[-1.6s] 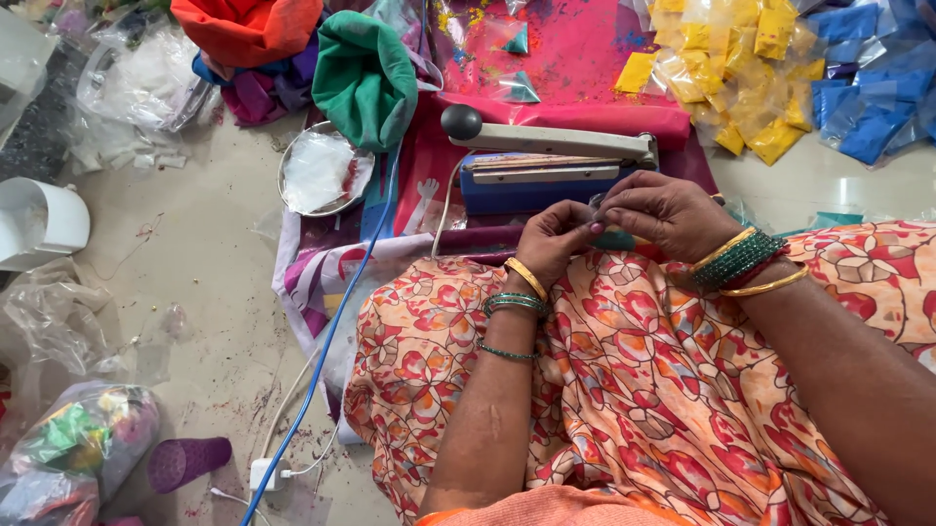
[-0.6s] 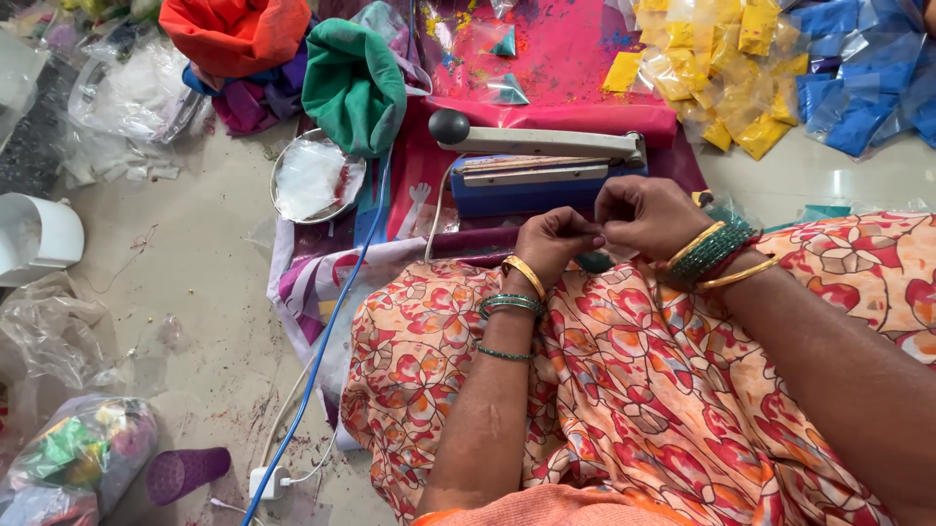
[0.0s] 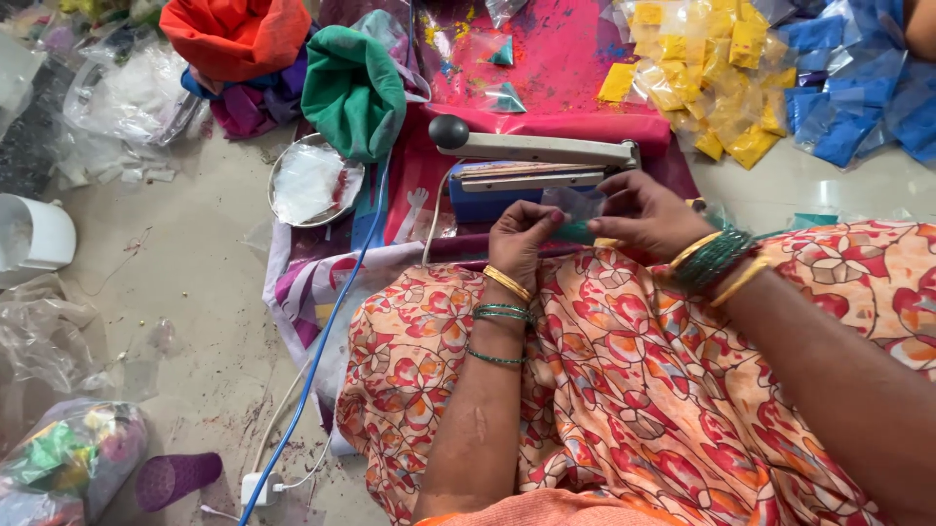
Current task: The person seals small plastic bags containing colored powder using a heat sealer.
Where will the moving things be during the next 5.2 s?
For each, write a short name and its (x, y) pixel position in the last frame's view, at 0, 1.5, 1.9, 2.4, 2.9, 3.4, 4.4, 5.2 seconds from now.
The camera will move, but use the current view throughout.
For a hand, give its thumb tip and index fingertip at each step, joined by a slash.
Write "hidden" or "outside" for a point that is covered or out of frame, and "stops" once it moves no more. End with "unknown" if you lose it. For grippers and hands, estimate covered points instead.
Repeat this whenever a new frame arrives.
small clear bag of teal powder: (573, 219) (569, 232) (573, 205) (560, 208) (541, 222) (549, 214) (563, 220) (533, 231)
left hand: (557, 214)/(550, 212) (556, 213)/(556, 212) (549, 207)/(550, 206) (532, 205)/(533, 203) (505, 204)/(503, 203) (537, 209)/(535, 208) (544, 207)/(540, 209) (482, 203)/(463, 194)
right hand: (602, 221)/(607, 191) (590, 212)/(592, 209) (597, 200)/(595, 196) (570, 220)/(565, 211) (557, 230)/(550, 229) (569, 210)/(569, 206) (582, 210)/(578, 208) (556, 235)/(552, 233)

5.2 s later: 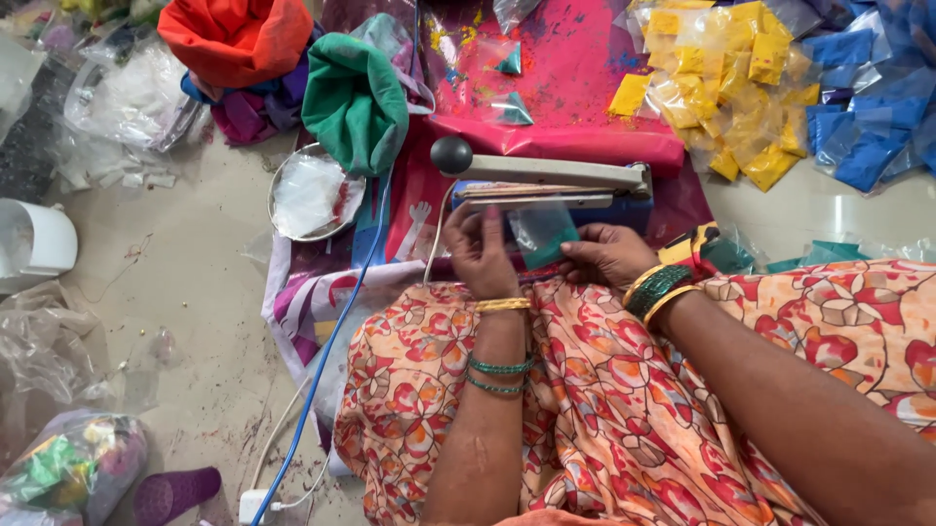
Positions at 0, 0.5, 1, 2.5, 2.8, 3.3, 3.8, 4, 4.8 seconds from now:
small clear bag of teal powder: (544, 237) (528, 234) (546, 217) (550, 217) (550, 217) (550, 217) (563, 223) (564, 219) (561, 215)
left hand: (493, 211)/(473, 201) (475, 130)/(441, 110) (491, 121)/(452, 117) (485, 134)/(457, 140) (487, 137)/(456, 141) (482, 143)/(434, 131) (539, 223)/(536, 229) (543, 216)/(540, 220) (541, 214)/(537, 209)
right hand: (568, 243)/(564, 240) (554, 239)/(552, 239) (565, 221)/(560, 222) (575, 251)/(570, 240) (571, 258)/(568, 243) (568, 252)/(563, 243) (577, 226)/(566, 234) (580, 223)/(569, 228) (578, 217)/(569, 215)

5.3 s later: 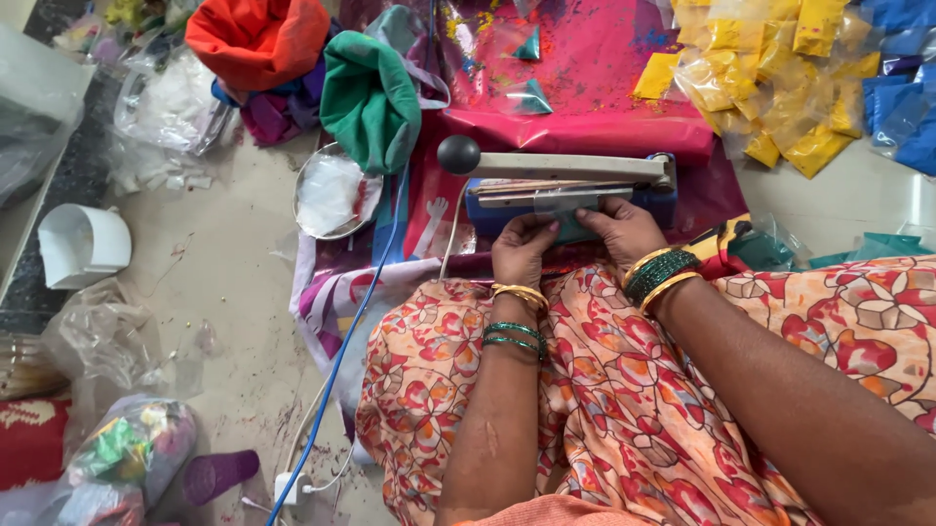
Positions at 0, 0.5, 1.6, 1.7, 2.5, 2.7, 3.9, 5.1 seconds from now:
small clear bag of teal powder: (528, 98) (528, 98) (528, 98) (528, 98) (528, 98) (528, 98) (610, 218) (602, 252)
left hand: (554, 224)/(544, 215) (534, 218)/(538, 222) (541, 223)/(545, 226) (542, 223)/(546, 227) (509, 213)/(511, 215) (507, 215)/(519, 226) (542, 220)/(554, 196) (599, 243)/(583, 239)
right hand: (581, 212)/(574, 203) (577, 230)/(575, 222) (595, 214)/(589, 211) (594, 214)/(588, 206) unknown

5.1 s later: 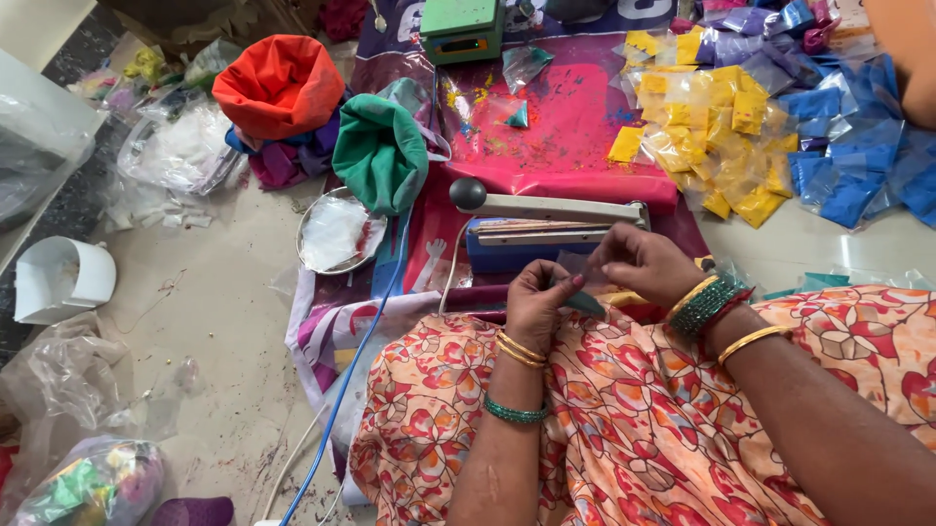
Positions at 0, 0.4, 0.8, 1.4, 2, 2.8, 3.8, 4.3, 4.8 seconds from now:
small clear bag of teal powder: (581, 289) (561, 270) (566, 268) (549, 260) (541, 269) (559, 258) stops
left hand: (579, 280)/(565, 276) (552, 265)/(534, 266) (551, 265)/(542, 265) (542, 259)/(530, 260) (521, 268)/(505, 269) (533, 248)/(532, 249) (503, 151)/(463, 136) (494, 162)/(460, 158) (501, 166)/(463, 164)
right hand: (607, 271)/(598, 261) (567, 288)/(564, 281) (566, 280)/(563, 270) (564, 274)/(559, 267) (553, 283)/(552, 277) (564, 262)/(562, 253) (561, 255)/(559, 250) (557, 256)/(552, 253) (565, 286)/(552, 267)

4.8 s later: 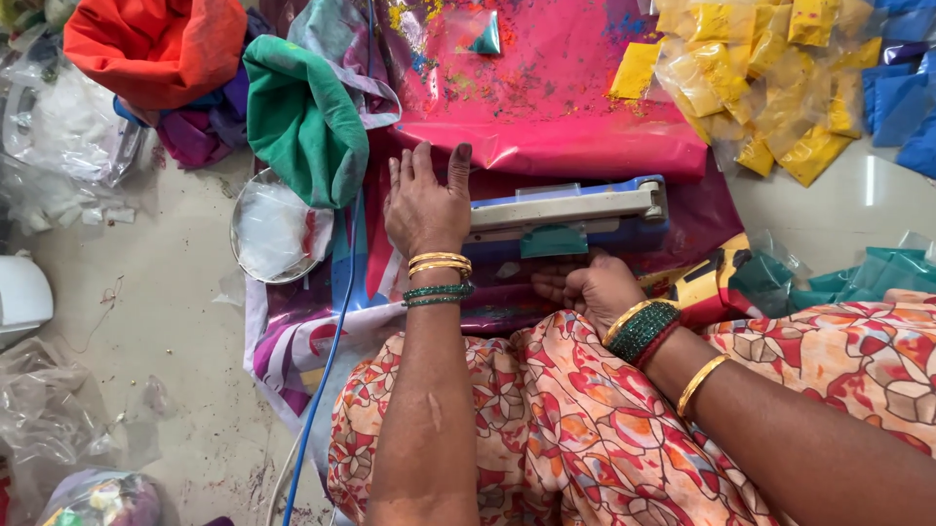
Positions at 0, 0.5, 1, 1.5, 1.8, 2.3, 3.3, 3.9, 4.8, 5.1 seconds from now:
small clear bag of teal powder: (553, 240) (553, 240) (556, 241) (556, 232) (552, 231) (541, 245) (544, 263) (539, 264) (548, 263) (549, 264)
left hand: (468, 149)/(420, 144) (466, 156)/(407, 122) (520, 253)/(516, 252) (534, 233)/(530, 232) (532, 228)/(528, 227) (529, 258)/(519, 248) (474, 265)/(514, 258) (515, 261)/(524, 266) (533, 261)/(536, 262) (521, 258)/(528, 262)
right hand: (567, 285)/(550, 258) (561, 279)/(545, 254) (571, 244)/(562, 243) (577, 236)/(567, 232) (575, 231)/(566, 225) (560, 236)/(559, 229) (564, 259)/(566, 253) (557, 265)/(558, 263) (556, 265)/(556, 262) (565, 269)/(566, 267)

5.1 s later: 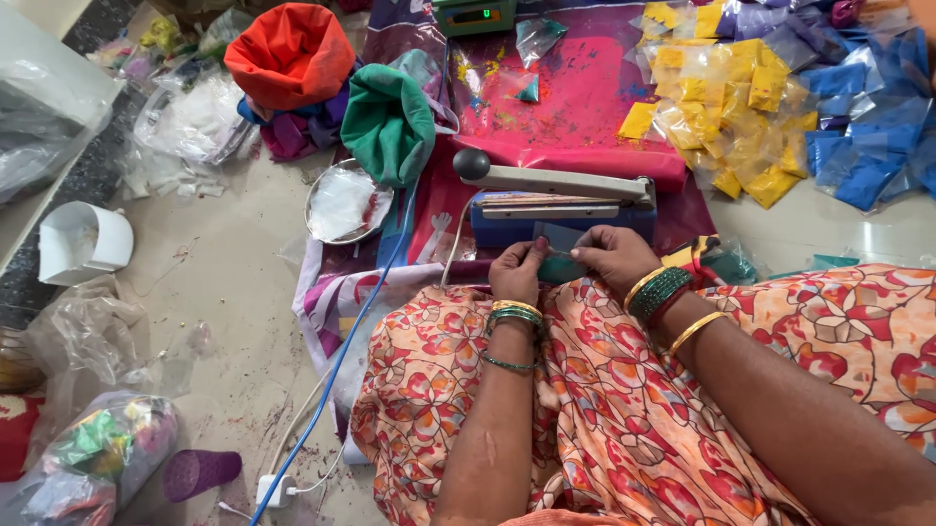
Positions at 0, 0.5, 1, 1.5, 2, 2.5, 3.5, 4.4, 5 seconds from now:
small clear bag of teal powder: (525, 89) (525, 89) (525, 89) (524, 85) (550, 87) (603, 241) (601, 253) (574, 237) (552, 238)
left hand: (540, 238)/(544, 245) (519, 233)/(526, 237) (592, 258)/(595, 281) (618, 271)/(623, 297) (620, 273)/(631, 292) (564, 253)/(614, 227) (589, 238)/(583, 241) (554, 222)/(551, 229) (497, 238)/(489, 238)

